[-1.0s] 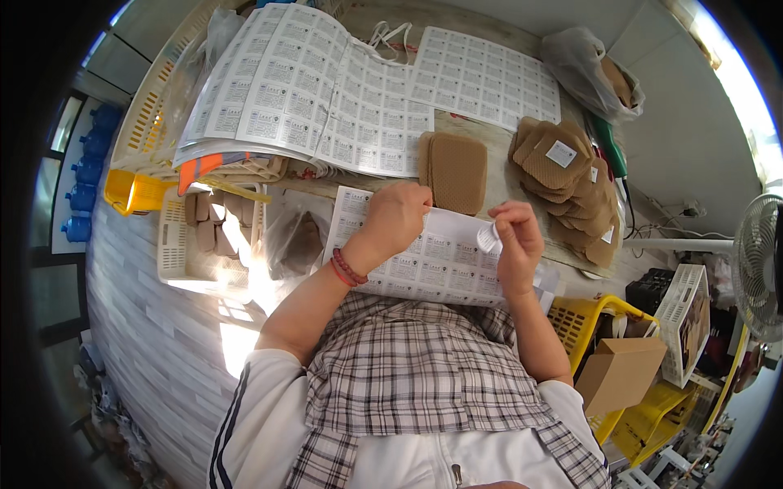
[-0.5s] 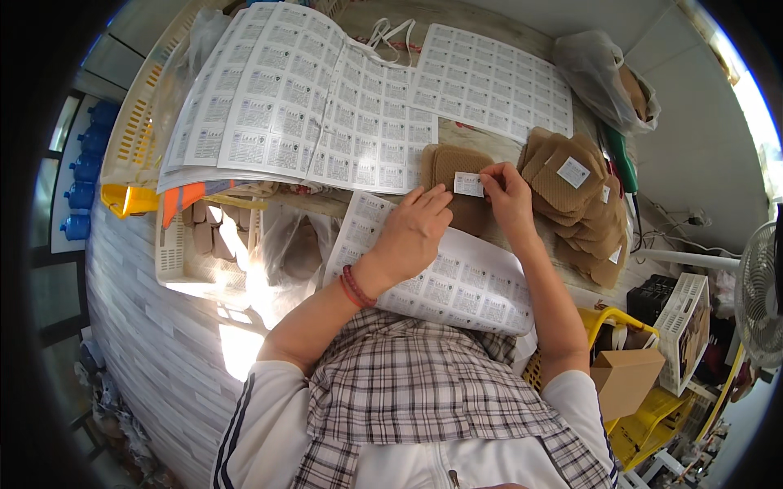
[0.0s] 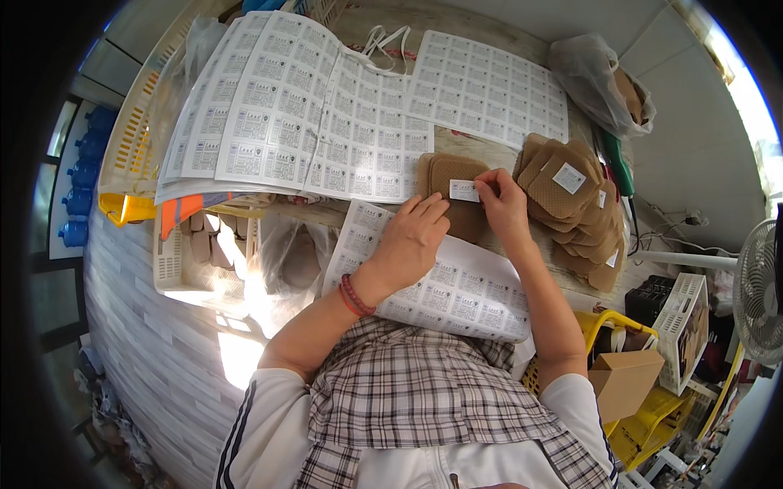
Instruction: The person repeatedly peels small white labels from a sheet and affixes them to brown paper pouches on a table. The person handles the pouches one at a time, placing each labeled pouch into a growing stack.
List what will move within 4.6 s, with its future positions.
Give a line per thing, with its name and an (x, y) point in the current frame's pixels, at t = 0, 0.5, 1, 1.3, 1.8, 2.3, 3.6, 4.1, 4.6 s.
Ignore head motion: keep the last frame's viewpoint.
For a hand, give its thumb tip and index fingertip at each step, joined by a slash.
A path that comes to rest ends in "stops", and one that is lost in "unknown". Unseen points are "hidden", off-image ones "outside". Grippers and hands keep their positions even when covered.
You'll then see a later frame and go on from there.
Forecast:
sheet of white labels: (436, 276) (435, 279) (432, 280) (434, 278) (444, 281) (435, 293) (446, 279) stops
small white label: (464, 191) (461, 192) (463, 192) (473, 188) (580, 175) stops
brown paper pouch: (459, 196) (459, 196) (457, 196) (465, 196) (570, 179) stops
left hand: (435, 233)/(437, 229) (435, 233)/(437, 231) (434, 232)/(435, 230) (434, 232)/(432, 233) (439, 231)/(437, 229) (412, 239)/(412, 233) (429, 225)/(431, 221) stops
right hand: (478, 184)/(480, 182) (476, 187)/(479, 170) (480, 184)/(483, 179) (491, 183)/(496, 176) (530, 206)/(547, 183) (457, 257)/(453, 250) (474, 179)/(476, 178) (472, 177)/(476, 175) (475, 174)/(483, 159)

